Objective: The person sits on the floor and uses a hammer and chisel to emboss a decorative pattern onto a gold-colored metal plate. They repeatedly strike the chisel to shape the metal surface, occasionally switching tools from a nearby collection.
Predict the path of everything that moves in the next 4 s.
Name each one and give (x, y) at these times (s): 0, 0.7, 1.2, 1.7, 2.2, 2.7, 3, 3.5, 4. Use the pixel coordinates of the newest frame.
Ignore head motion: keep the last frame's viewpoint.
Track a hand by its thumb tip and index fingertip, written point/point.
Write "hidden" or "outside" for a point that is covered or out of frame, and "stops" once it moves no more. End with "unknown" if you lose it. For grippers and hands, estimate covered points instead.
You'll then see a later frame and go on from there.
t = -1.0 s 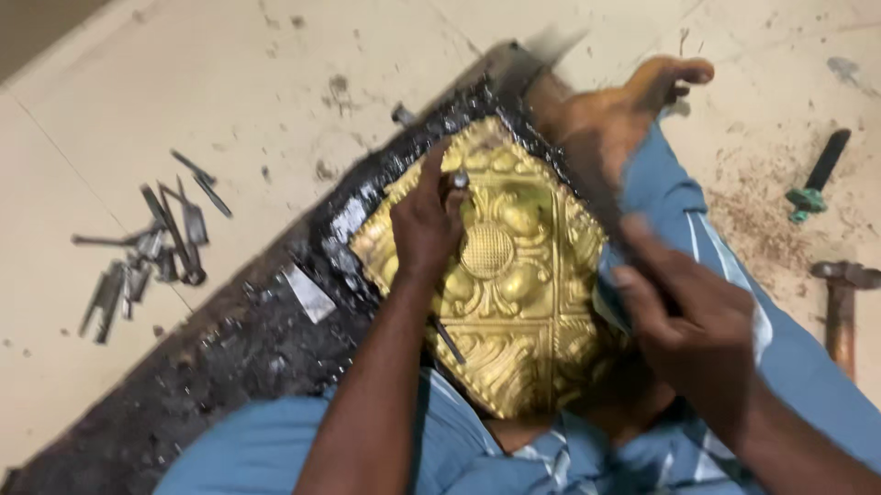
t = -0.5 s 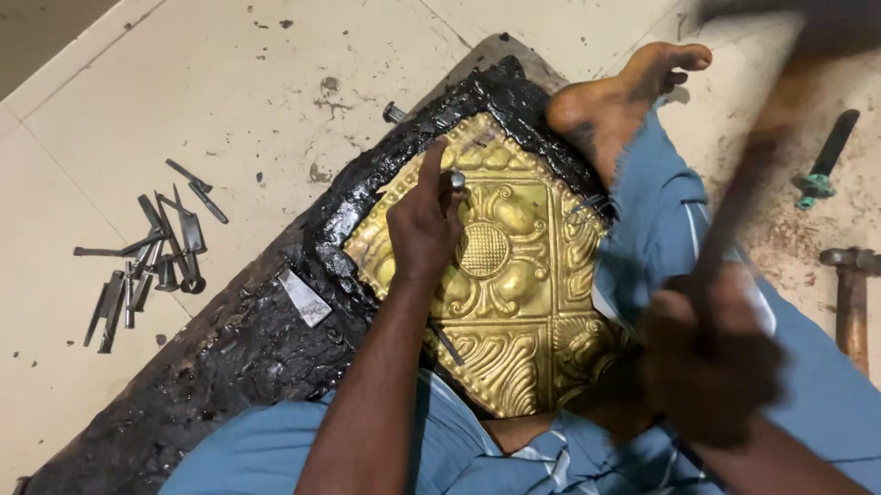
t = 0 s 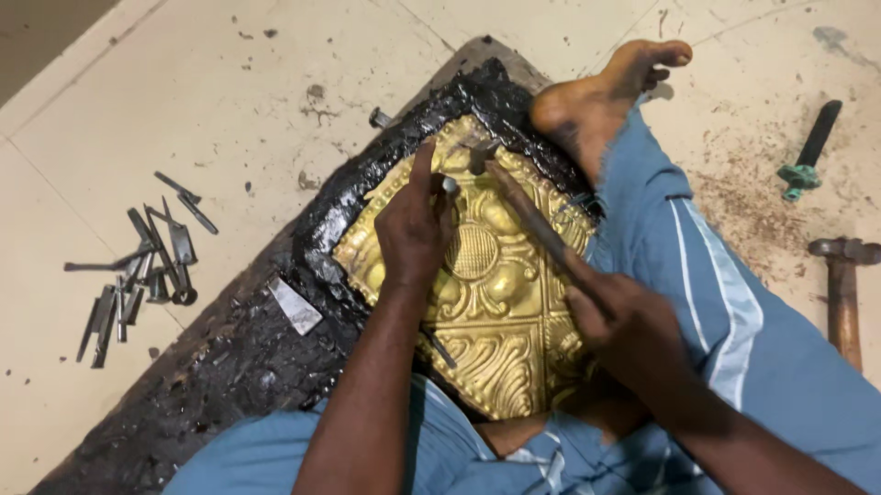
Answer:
wooden-handled chasing hammer: (530, 220) (570, 239) (546, 235) (598, 205) (638, 205) (696, 208) (531, 227) (586, 212) (541, 214)
small steel chisel punch: (447, 188) (420, 167) (450, 172) (454, 175) (453, 178) (450, 173) (445, 180) (447, 181) (441, 187)
left hand: (449, 182)/(425, 137) (416, 170)/(407, 142) (449, 183)/(450, 140) (448, 189)/(448, 132) (443, 183)/(442, 126) (443, 187)/(442, 125) (445, 191)/(442, 129) (436, 202)/(437, 141) (437, 202)/(431, 142)
right hand: (580, 296)/(582, 256) (582, 331)/(597, 279) (571, 320)/(580, 273) (582, 319)/(598, 272) (639, 312)/(667, 269) (594, 318)/(609, 276) (573, 306)/(588, 263) (581, 311)/(605, 277) (569, 317)/(574, 279)

